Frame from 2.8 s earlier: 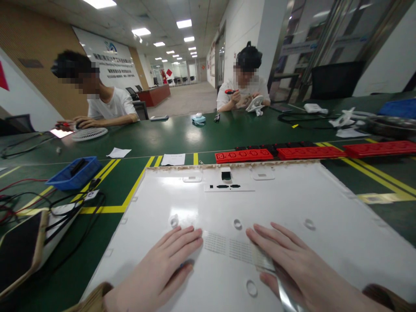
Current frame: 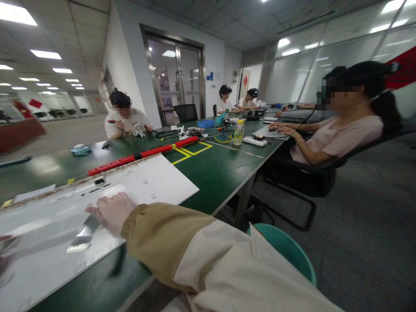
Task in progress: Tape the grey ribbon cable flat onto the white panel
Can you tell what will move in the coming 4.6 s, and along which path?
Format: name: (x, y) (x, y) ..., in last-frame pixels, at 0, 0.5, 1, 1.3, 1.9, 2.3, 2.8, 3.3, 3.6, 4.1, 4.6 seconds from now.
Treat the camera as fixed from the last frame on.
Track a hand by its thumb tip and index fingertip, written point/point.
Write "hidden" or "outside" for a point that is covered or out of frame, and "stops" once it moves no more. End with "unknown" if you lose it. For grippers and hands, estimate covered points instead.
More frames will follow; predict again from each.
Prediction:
grey flat ribbon cable: (65, 228) (50, 234) (34, 240) (75, 203) (78, 213) (87, 207) (96, 204) (91, 206) (93, 205) stops

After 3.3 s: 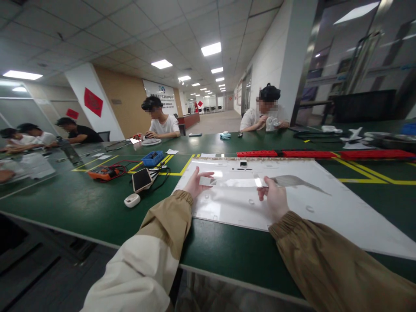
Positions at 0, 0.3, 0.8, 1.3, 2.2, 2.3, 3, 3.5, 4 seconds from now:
left hand: (199, 166)/(213, 173) (206, 171)/(214, 175) (205, 171)/(217, 178) (216, 181)/(217, 179) (217, 180)/(214, 182) (217, 179)/(214, 182) (214, 175)/(213, 171) (208, 172)/(215, 171) (217, 179)/(215, 177)

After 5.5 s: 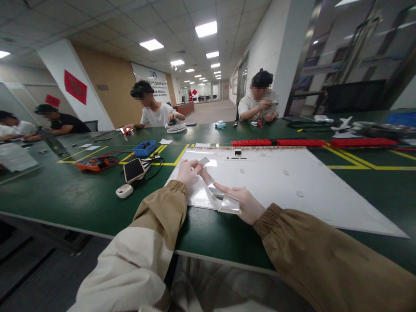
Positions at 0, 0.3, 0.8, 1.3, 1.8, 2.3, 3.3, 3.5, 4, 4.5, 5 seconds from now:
grey flat ribbon cable: (214, 189) (216, 186) (221, 182) (225, 177) stops
left hand: (202, 166)/(201, 169) (202, 167)/(201, 172) (202, 166)/(203, 165) (202, 167)/(201, 157) (209, 172)/(213, 164) (223, 180)/(228, 171) (223, 182)/(225, 173) (220, 179)/(223, 174) (213, 177)/(217, 171) (223, 183)/(227, 179) (222, 178)/(224, 176)

